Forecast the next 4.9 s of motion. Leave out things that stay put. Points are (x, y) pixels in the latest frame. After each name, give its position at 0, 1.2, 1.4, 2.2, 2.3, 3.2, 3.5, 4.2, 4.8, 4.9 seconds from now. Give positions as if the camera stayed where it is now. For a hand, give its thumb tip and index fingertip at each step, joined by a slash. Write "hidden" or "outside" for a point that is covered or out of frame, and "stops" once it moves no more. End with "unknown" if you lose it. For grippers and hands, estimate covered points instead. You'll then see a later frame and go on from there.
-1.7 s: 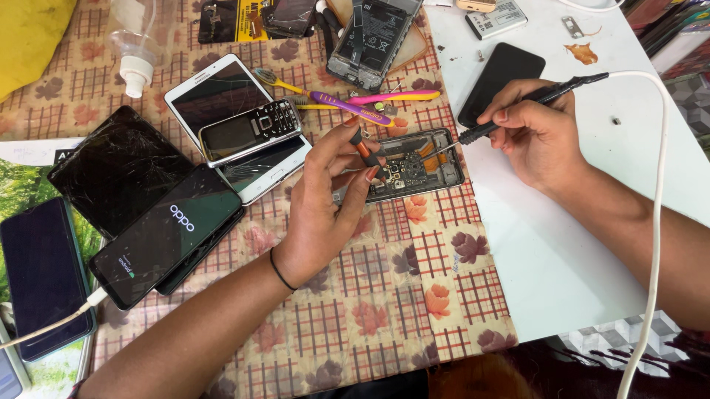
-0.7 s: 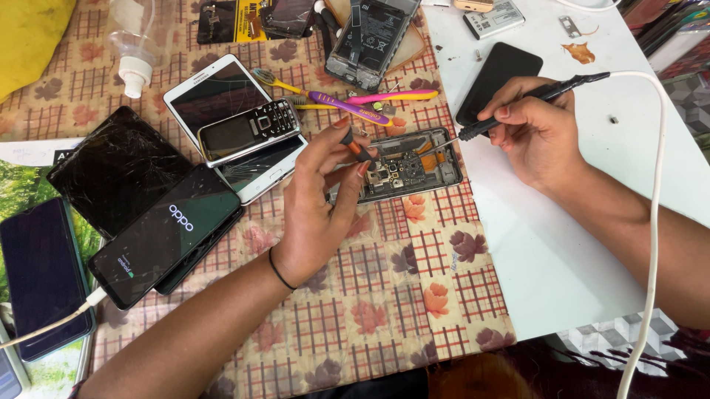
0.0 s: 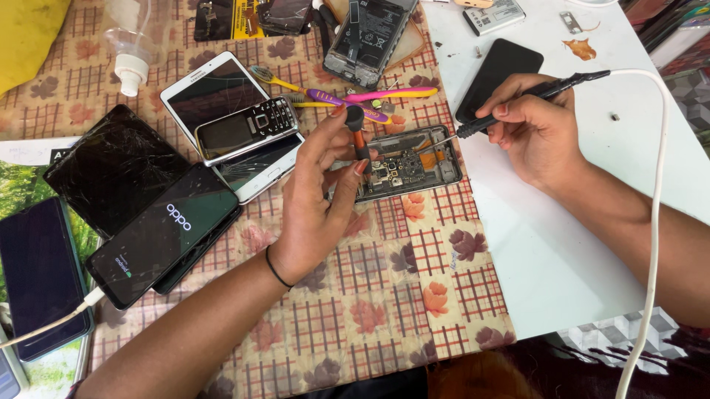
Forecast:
left hand: (357, 170)/(340, 113) (363, 172)/(358, 123) stops

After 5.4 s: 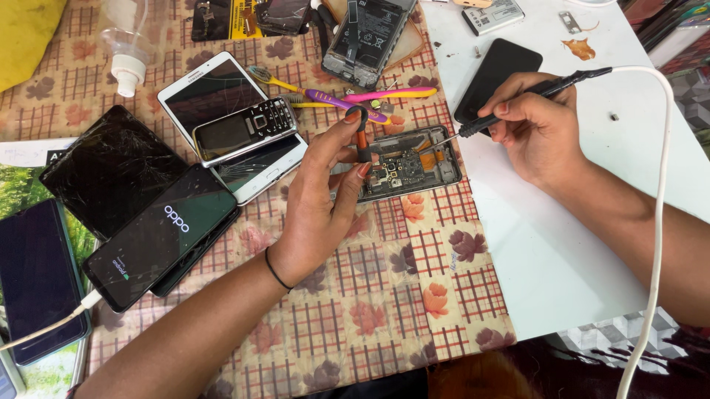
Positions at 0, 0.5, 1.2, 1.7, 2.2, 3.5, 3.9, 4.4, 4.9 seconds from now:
left hand: (362, 171)/(353, 122) (362, 170)/(354, 122) (362, 170)/(353, 122) (360, 171)/(349, 121) (354, 167)/(335, 122) (357, 169)/(343, 124) stops

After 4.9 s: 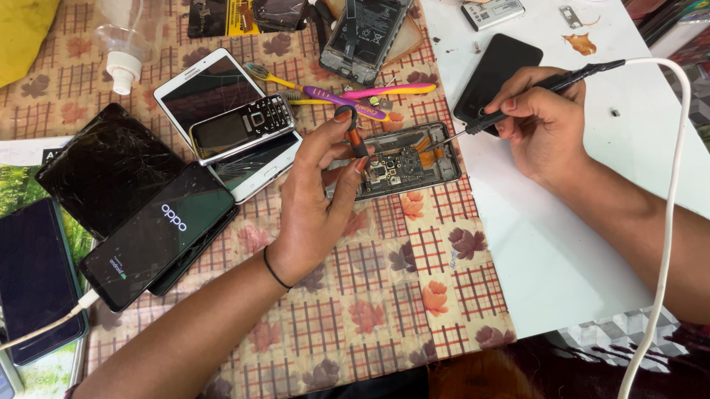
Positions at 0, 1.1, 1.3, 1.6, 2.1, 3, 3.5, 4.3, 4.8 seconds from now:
black soldering iron with white cord: (539, 88) (534, 91) (536, 90) (538, 88) (542, 87) (534, 93) (539, 87) (536, 49) (533, 61)
right hand: (517, 104)/(508, 112) (512, 107)/(503, 115) (513, 106)/(504, 114) (517, 106)/(509, 116) (520, 104)/(509, 115) (513, 108)/(503, 119) (516, 103)/(508, 114) (531, 44)/(508, 59) (508, 61)/(498, 79)

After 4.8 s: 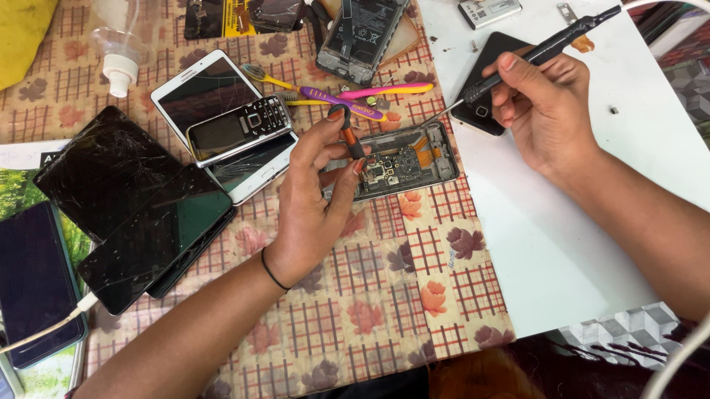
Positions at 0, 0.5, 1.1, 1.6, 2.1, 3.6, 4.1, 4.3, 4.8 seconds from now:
black soldering iron with white cord: (530, 60) (511, 71) (506, 73) (505, 75) (505, 74) (526, 63) (523, 63) (520, 65) (508, 75)
orange and black screwdriver: (355, 149) (353, 149) (354, 148) (355, 148) (355, 147) (346, 147) (367, 156) (368, 157) (374, 160)
left hand: (356, 169)/(334, 119) (354, 171)/(333, 120) (354, 169)/(332, 117) (354, 168)/(333, 117) (354, 169)/(332, 116) (347, 169)/(307, 118) (363, 174)/(351, 135) (364, 176)/(360, 133) (375, 182)/(366, 135)
right hand: (506, 59)/(496, 78) (490, 72)/(484, 85) (486, 72)/(480, 85) (484, 75)/(479, 88) (484, 74)/(479, 88) (505, 59)/(496, 76) (501, 60)/(492, 76) (498, 65)/(490, 80) (488, 77)/(484, 87)

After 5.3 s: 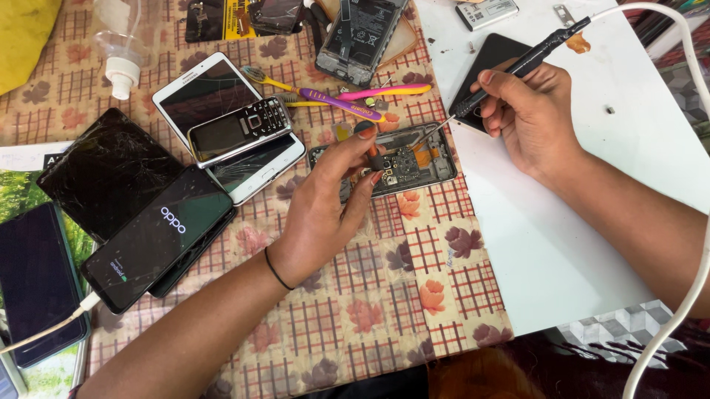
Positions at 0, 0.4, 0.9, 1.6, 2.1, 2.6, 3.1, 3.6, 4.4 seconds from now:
black soldering iron with white cord: (506, 73) (505, 74) (506, 73) (505, 75) (536, 51) (590, 3) (590, 16) (591, 14) (583, 18)
orange and black screwdriver: (376, 161) (376, 160) (376, 160) (376, 160) (366, 161) (441, 265) (425, 251) stops
left hand: (374, 180)/(367, 136) (375, 181)/(367, 131) (375, 179)/(368, 132) (375, 180)/(368, 133) (369, 179)/(348, 129) (417, 247)/(453, 240) (409, 217)/(425, 196) (386, 192)/(379, 149) (384, 192)/(389, 146)
right hand: (487, 76)/(484, 87) (486, 77)/(482, 88) (486, 76)/(482, 87) (486, 77)/(483, 89) (534, 34)/(525, 57) outside/(607, 31) (595, 5)/(589, 25) (601, 2)/(589, 23) (591, 7)/(582, 25)

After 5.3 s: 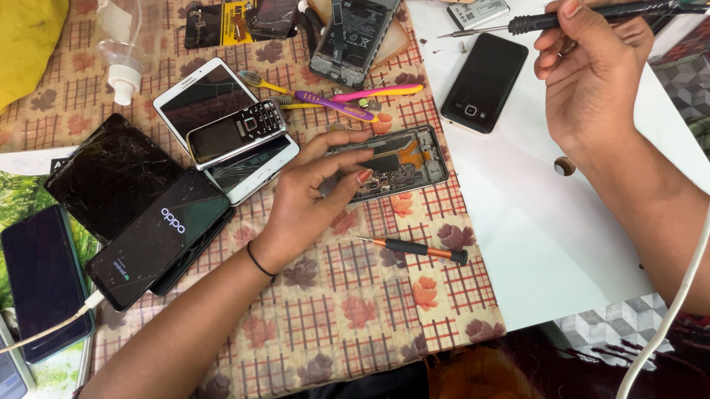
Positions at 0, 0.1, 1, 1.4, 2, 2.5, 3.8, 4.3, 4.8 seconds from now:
black soldering iron with white cord: (561, 20) (560, 20) (557, 24) (554, 27) (551, 29) (551, 30) stops
phone circuit board: (385, 181) (384, 181) (386, 176) (398, 183) (408, 208) (409, 208) (406, 206) (404, 203) (381, 177)
left hand: (361, 178)/(368, 155) (364, 178)/(370, 160) (364, 183)/(358, 175) (380, 201)/(383, 193) (378, 239)/(383, 237) (369, 233)/(381, 231) (372, 228)/(380, 226) (373, 232)/(379, 228) (362, 191)/(374, 176)
right hand: (569, 9)/(559, 26) (568, 9)/(558, 27) (565, 12)/(559, 29) (563, 17)/(555, 36) (559, 18)/(550, 35) (557, 20)/(548, 37) (557, 19)/(545, 39) stops

